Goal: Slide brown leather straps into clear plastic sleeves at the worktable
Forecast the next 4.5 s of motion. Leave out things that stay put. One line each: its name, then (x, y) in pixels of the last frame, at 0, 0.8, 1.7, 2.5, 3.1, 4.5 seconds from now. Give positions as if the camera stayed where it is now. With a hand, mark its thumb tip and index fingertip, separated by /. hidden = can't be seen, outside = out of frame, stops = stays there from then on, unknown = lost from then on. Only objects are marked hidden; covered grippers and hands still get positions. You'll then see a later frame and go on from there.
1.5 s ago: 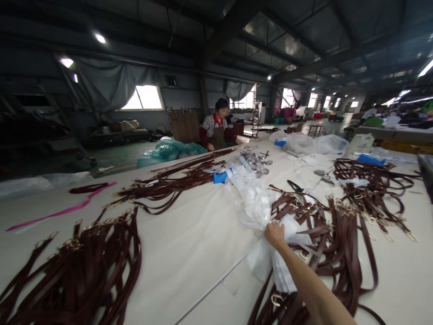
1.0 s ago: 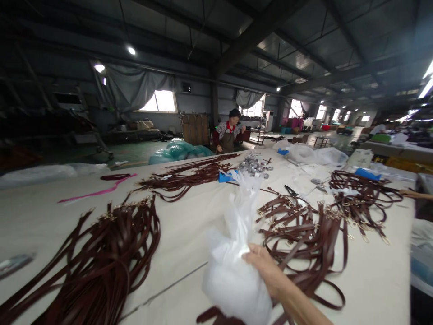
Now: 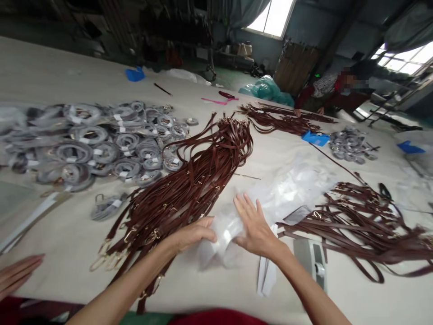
bundle of clear plastic sleeves: (264, 208) (259, 201) (230, 209) (215, 211) (223, 213) (214, 223)
left hand: (215, 241)/(225, 232) (211, 233)/(198, 205) (175, 249)/(182, 241) (166, 246)/(177, 238) (161, 265)/(172, 253) (166, 242)/(184, 235)
right hand: (238, 235)/(234, 200) (211, 204)/(204, 201) (210, 224)/(202, 209) outside (193, 243)/(185, 227) (182, 222)/(183, 222)

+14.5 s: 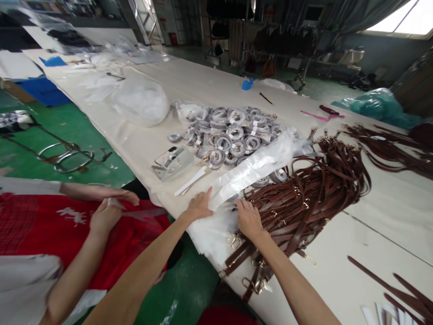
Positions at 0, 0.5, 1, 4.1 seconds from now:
bundle of clear plastic sleeves: (244, 176) (244, 176) (246, 173) (254, 162)
right hand: (241, 215)/(236, 202) (219, 213)/(218, 221) (215, 197)/(214, 199) (281, 150)/(278, 147)

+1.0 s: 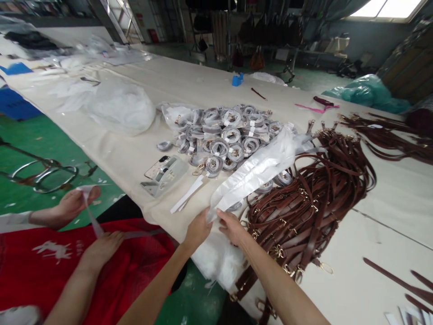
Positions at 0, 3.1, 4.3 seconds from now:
bundle of clear plastic sleeves: (247, 178) (253, 167) (253, 167)
right hand: (216, 210)/(216, 212) (281, 150)/(278, 146) (309, 286)/(296, 262)

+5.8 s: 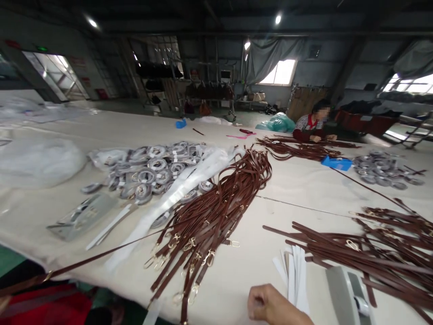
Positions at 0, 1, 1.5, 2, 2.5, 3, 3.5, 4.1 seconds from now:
single clear plastic sleeve: hidden (165, 287) (201, 284) (183, 303) (175, 306) (177, 301) (175, 298) (195, 290)
right hand: (251, 320)/(252, 316) (161, 288)/(171, 293) (209, 269)/(216, 285) (195, 294)/(196, 310) outside outside outside (199, 310)/(205, 274)

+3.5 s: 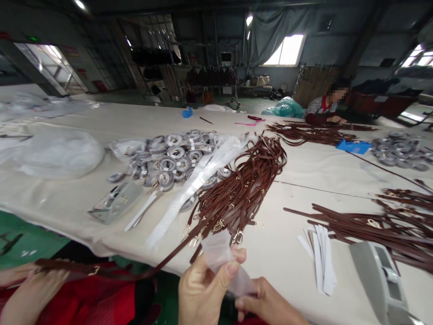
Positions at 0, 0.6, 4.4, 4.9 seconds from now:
single clear plastic sleeve: (227, 264) (243, 257) hidden hidden
brown leather strap with gold clasps: hidden hidden (238, 227) (254, 284)
left hand: (233, 258)/(230, 252) (249, 266)/(247, 262) unknown
right hand: (236, 307)/(240, 324) (262, 269)/(261, 240) (237, 217)/(239, 219) (250, 305)/(248, 295)

